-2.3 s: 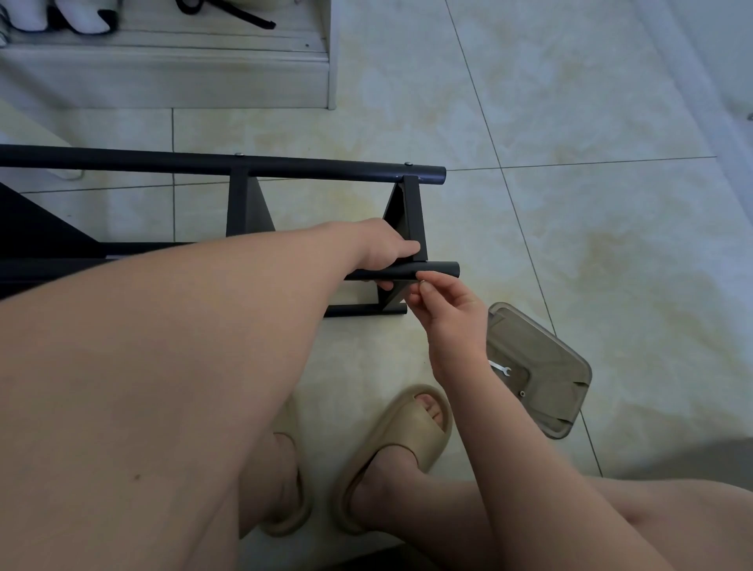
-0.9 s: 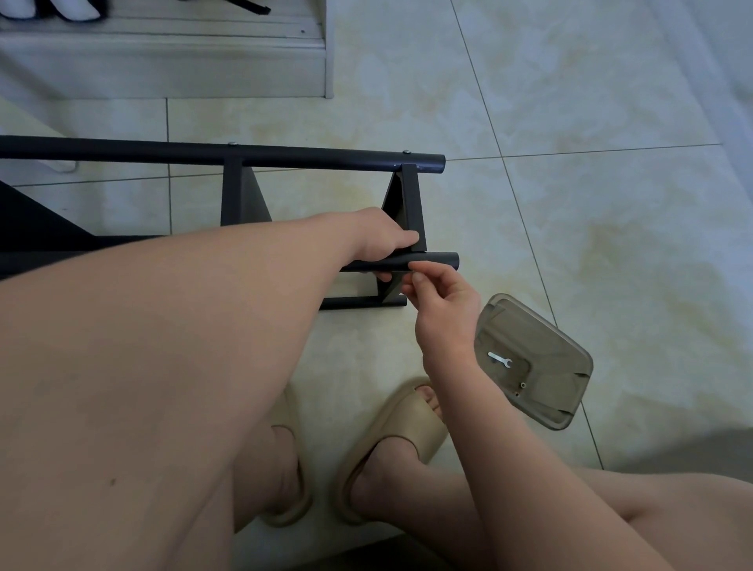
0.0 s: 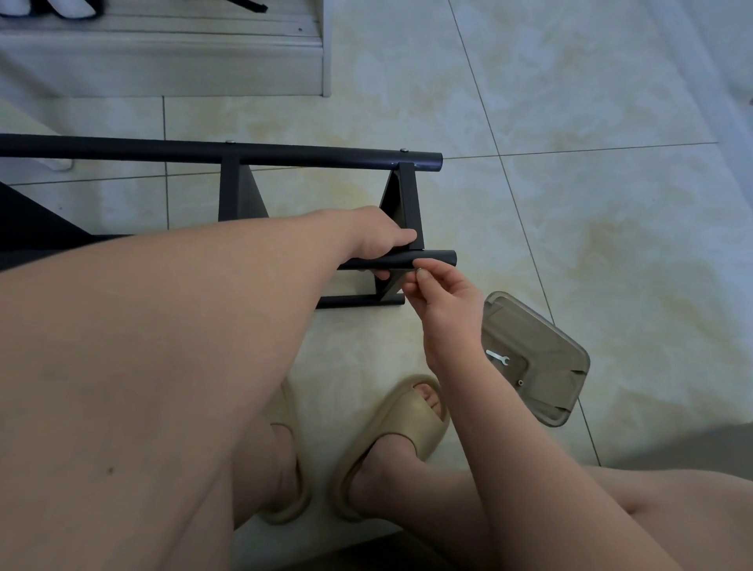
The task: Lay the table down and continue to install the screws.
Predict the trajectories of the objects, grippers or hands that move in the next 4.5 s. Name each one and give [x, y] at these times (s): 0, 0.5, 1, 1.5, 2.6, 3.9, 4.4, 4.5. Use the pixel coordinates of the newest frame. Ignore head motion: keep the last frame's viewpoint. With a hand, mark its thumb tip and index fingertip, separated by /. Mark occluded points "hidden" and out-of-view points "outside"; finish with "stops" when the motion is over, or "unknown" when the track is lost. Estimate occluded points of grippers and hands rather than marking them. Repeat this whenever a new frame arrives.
right hand: [419, 277]/[413, 266] [416, 277]/[412, 265] [425, 275]/[415, 267] [421, 270]/[431, 260] [424, 267]/[421, 271] [427, 254]/[415, 282] [425, 261]/[417, 288] [416, 261]/[423, 291]

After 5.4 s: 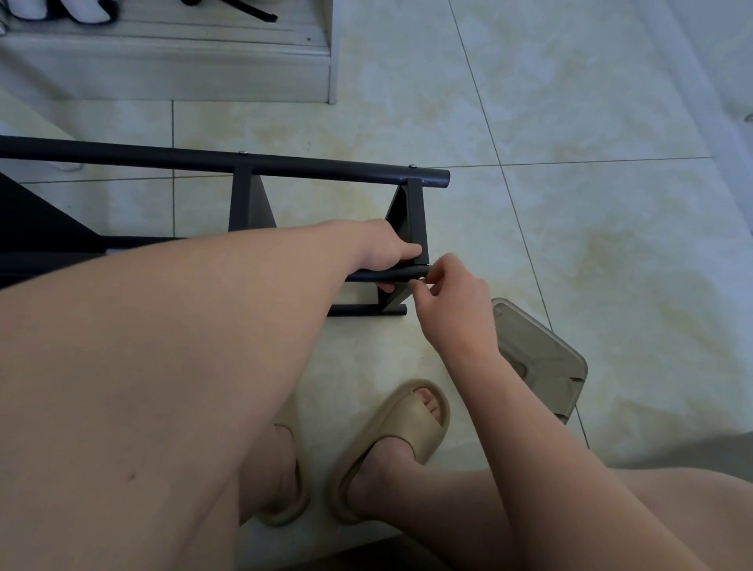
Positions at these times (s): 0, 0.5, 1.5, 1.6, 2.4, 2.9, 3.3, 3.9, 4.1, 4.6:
right hand: [417, 275]/[430, 287] [420, 274]/[428, 287] [426, 266]/[430, 282] [418, 271]/[434, 276] [419, 283]/[431, 273] [417, 280]/[435, 273] stops

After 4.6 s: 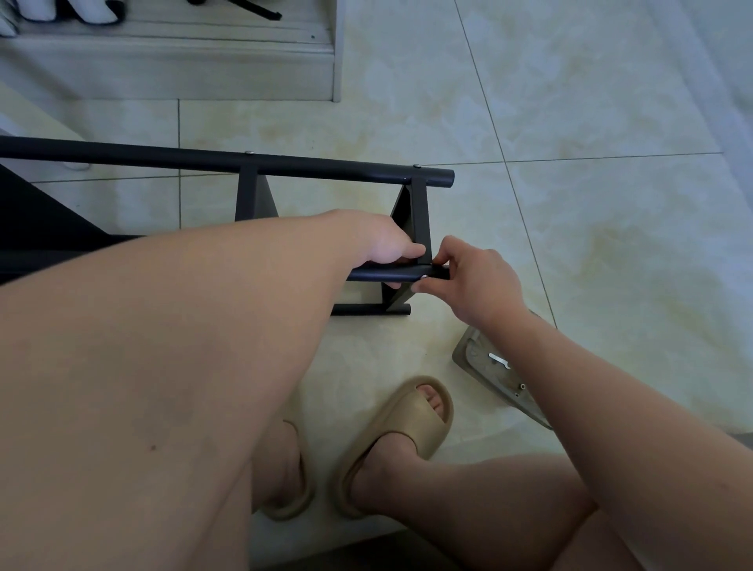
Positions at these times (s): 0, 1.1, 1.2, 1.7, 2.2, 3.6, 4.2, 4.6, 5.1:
small metal nut: hidden [530, 384] [530, 384] [548, 362] [571, 336] hidden hidden hidden hidden
left hand: [421, 248]/[409, 276] [492, 353]/[502, 345] [493, 367]/[496, 354] [488, 377]/[478, 362] [508, 330]/[504, 334] [363, 214]/[381, 227] [377, 240]/[385, 249] [404, 244]/[414, 256] [405, 280]/[418, 289]
right hand: [412, 282]/[442, 270] [536, 358]/[521, 344] [536, 367]/[519, 358] [526, 379]/[518, 376] [559, 340]/[565, 340] [457, 246]/[454, 225] [423, 281]/[422, 191] [416, 273]/[414, 187] [415, 313]/[406, 207]

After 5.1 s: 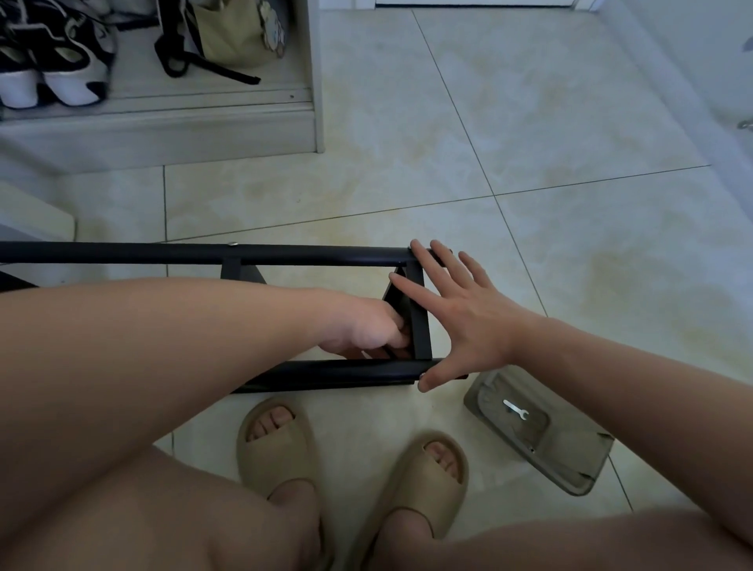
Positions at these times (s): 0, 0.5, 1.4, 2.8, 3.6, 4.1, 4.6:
left hand: [402, 345]/[416, 356] [405, 338]/[401, 337] [399, 341]/[408, 348] [411, 347]/[411, 355] [411, 346]/[413, 358] [412, 346]/[410, 355] [412, 347]/[409, 353]
right hand: [414, 388]/[395, 270] [413, 381]/[418, 249] stops

